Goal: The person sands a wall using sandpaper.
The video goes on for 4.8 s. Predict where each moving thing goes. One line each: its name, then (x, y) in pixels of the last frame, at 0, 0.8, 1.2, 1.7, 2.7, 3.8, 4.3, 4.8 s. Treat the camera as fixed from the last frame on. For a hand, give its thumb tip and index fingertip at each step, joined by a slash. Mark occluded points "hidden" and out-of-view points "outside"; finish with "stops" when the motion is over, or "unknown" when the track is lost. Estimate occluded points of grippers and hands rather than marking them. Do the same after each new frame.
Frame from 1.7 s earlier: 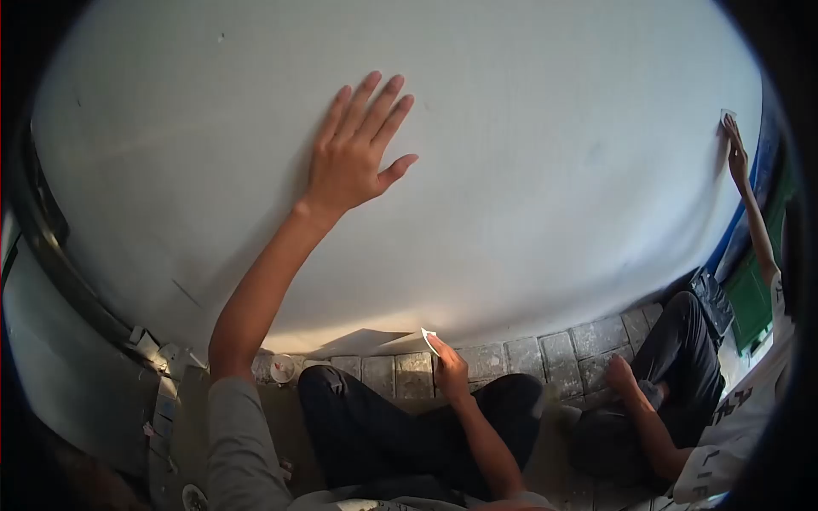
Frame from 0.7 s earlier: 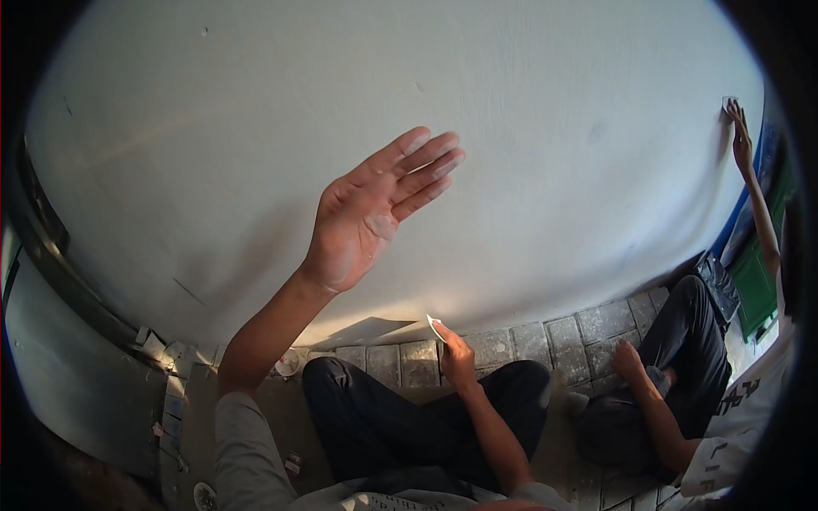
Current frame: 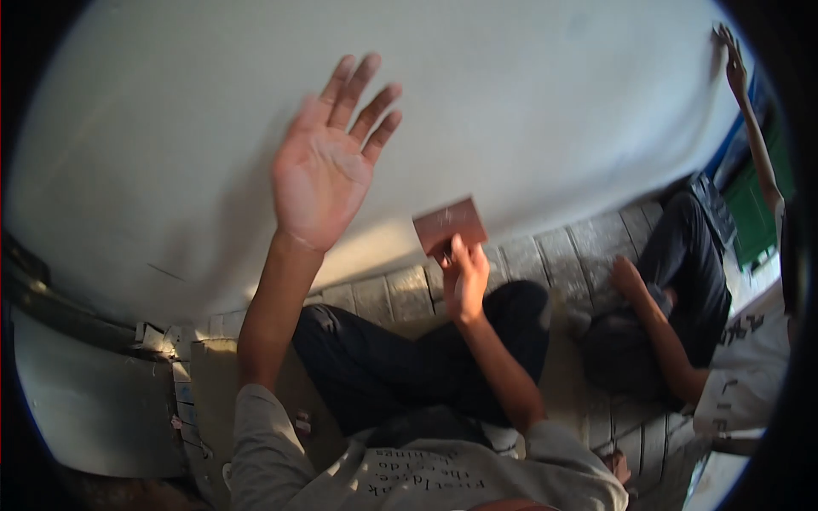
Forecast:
reddish-brown sandpaper with white and blue backing: (450, 226) (451, 266) (431, 231) (516, 181) (380, 93) (303, 82) (263, 114) (211, 127)
left hand: (306, 92)/(355, 62) (375, 242)/(401, 155) (357, 216)/(421, 180) (326, 246)/(390, 229) (416, 260)/(428, 262) stops
right hand: (459, 244)/(453, 229) (439, 295)/(417, 261) (412, 246)/(399, 232) (493, 193)/(488, 182) (402, 111)/(366, 89) (326, 89)/(285, 77) (289, 121)/(251, 115) (235, 143)/(202, 134)

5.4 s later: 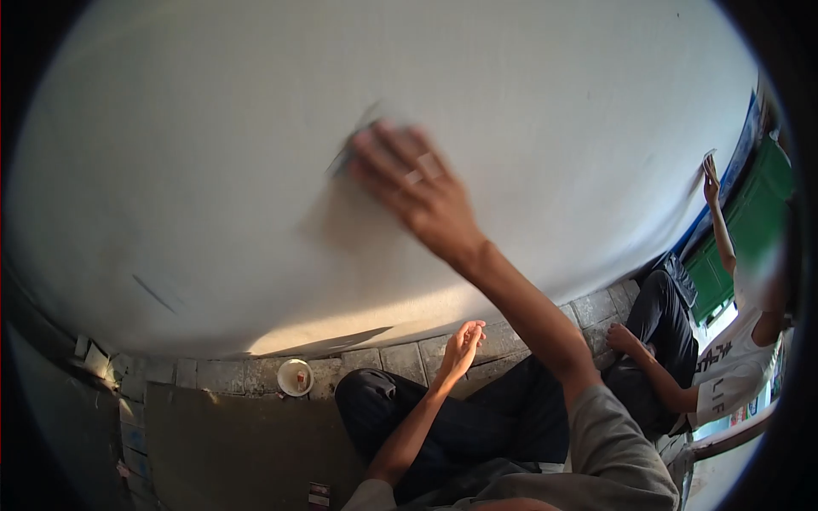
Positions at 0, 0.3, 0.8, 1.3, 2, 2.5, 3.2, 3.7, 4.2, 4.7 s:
reddish-brown sandpaper with white and blue backing: (371, 148) (379, 108) (343, 186) (363, 223) (384, 204) (373, 169) (382, 222) (377, 158) (369, 89) (367, 42)
right hand: (395, 191)/(361, 165) (398, 149)/(367, 114) (368, 212)/(323, 204) (377, 242)/(347, 229) (406, 221)/(368, 220) (398, 188)/(352, 184) (399, 228)/(367, 229) (400, 176)/(357, 167) (395, 120)/(343, 97) (404, 58)/(361, 27)

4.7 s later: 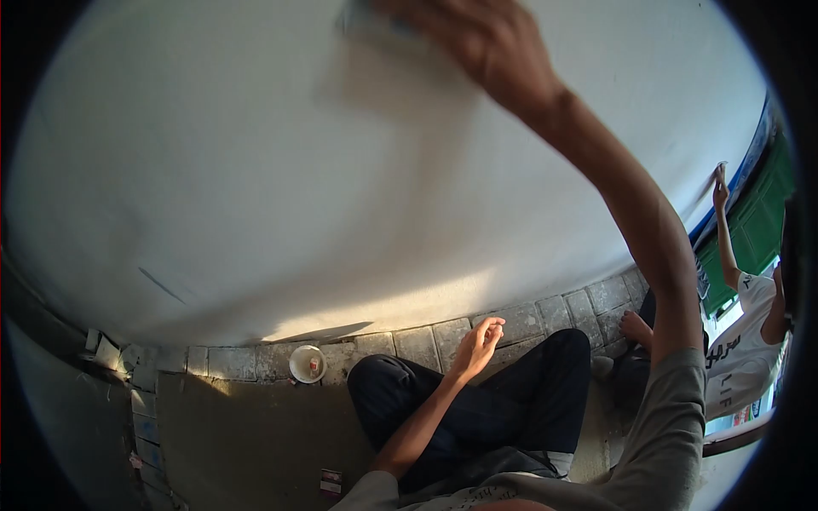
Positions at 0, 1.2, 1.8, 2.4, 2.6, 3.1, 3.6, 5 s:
reddish-brown sandpaper with white and blue backing: (383, 13) (395, 120) (505, 320) (514, 301) (497, 303) (429, 255) (497, 279) (535, 288)
left hand: (499, 328)/(501, 323) (500, 329)/(501, 322) (500, 331)/(498, 325) (509, 331)/(510, 319) (491, 324)/(493, 315) (420, 271)/(418, 264) (497, 295)/(489, 283) (532, 300)/(528, 287)
right hand: (425, 32)/outside (421, 149)/(370, 135) (506, 331)/(502, 312) (516, 317)/(517, 307) (500, 323)/(501, 312) (483, 342)/(482, 333) (546, 283)/(530, 271) (585, 297)/(555, 271)

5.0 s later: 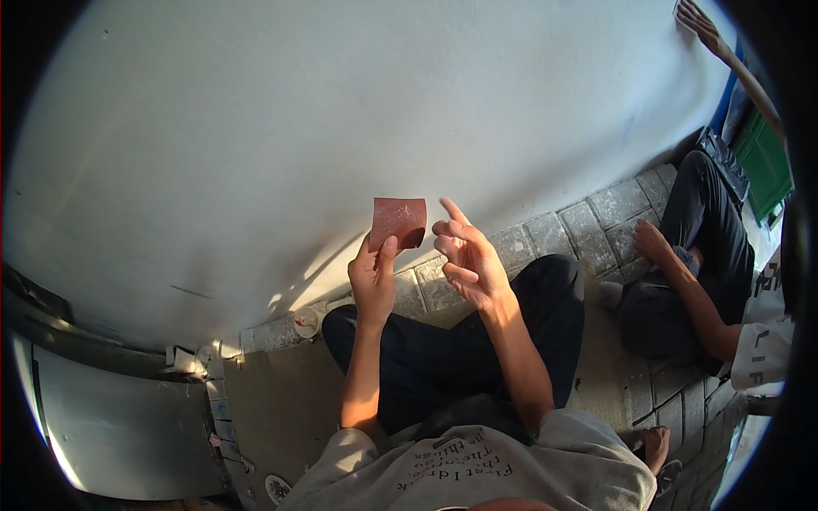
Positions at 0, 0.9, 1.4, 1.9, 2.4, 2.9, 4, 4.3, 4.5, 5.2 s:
reddish-brown sandpaper with white and blue backing: (399, 224) (183, 160) (192, 162) (208, 167) (195, 154) (204, 143) (186, 162) (180, 170) (192, 168) (199, 169)
left hand: (389, 238)/(395, 224) (205, 173)/(196, 146) (202, 176)/(198, 154) (221, 179)/(219, 158) (211, 168)/(210, 147) (213, 162)/(215, 139) (200, 171)/(200, 151) (192, 180)/(187, 162) (209, 179)/(209, 159) (211, 181)/(209, 162)
right hand: (458, 222)/(440, 197) (578, 221)/(564, 205) (580, 220)/(565, 204) (579, 221)/(564, 204) (574, 221)/(564, 205) (559, 214)/(552, 204) stops

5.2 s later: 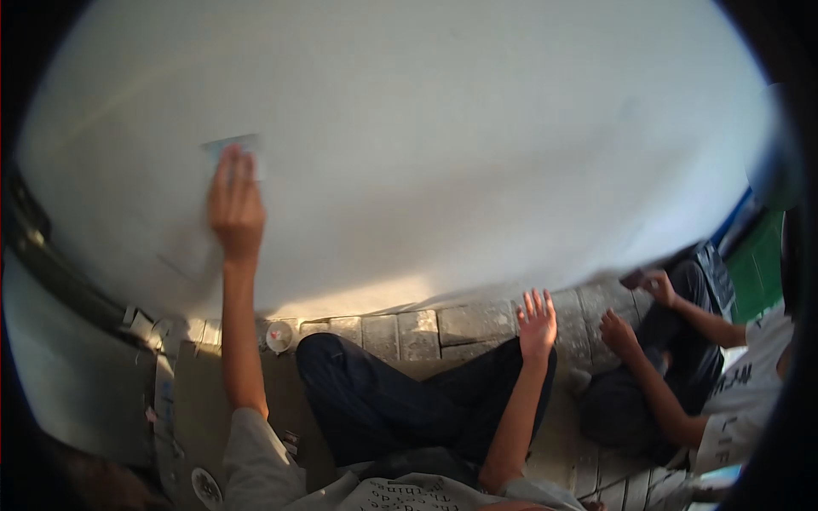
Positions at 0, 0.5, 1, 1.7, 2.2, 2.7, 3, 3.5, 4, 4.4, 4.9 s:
reddish-brown sandpaper with white and blue backing: (234, 157) (225, 156) (230, 159) (240, 160) (240, 182) (248, 204) (260, 223) (252, 188) (363, 120) (333, 148) (289, 189)
left hand: (242, 175)/(246, 155) (237, 169)/(241, 149) (243, 176)/(247, 158) (252, 179)/(257, 163) (250, 201)/(255, 186) (264, 225)/(259, 210) (283, 235)/(281, 233) (287, 342)/(268, 328) (294, 476)/(272, 469) unknown
right hand: (551, 302)/(545, 289) (550, 302)/(545, 288) (549, 300)/(544, 287) (550, 300)/(544, 286) (549, 300)/(543, 286) (380, 291)/(371, 272) (281, 251)/(248, 240) (276, 196)/(253, 196) (377, 123)/(349, 116) (359, 159)/(334, 151) (314, 198)/(282, 188)

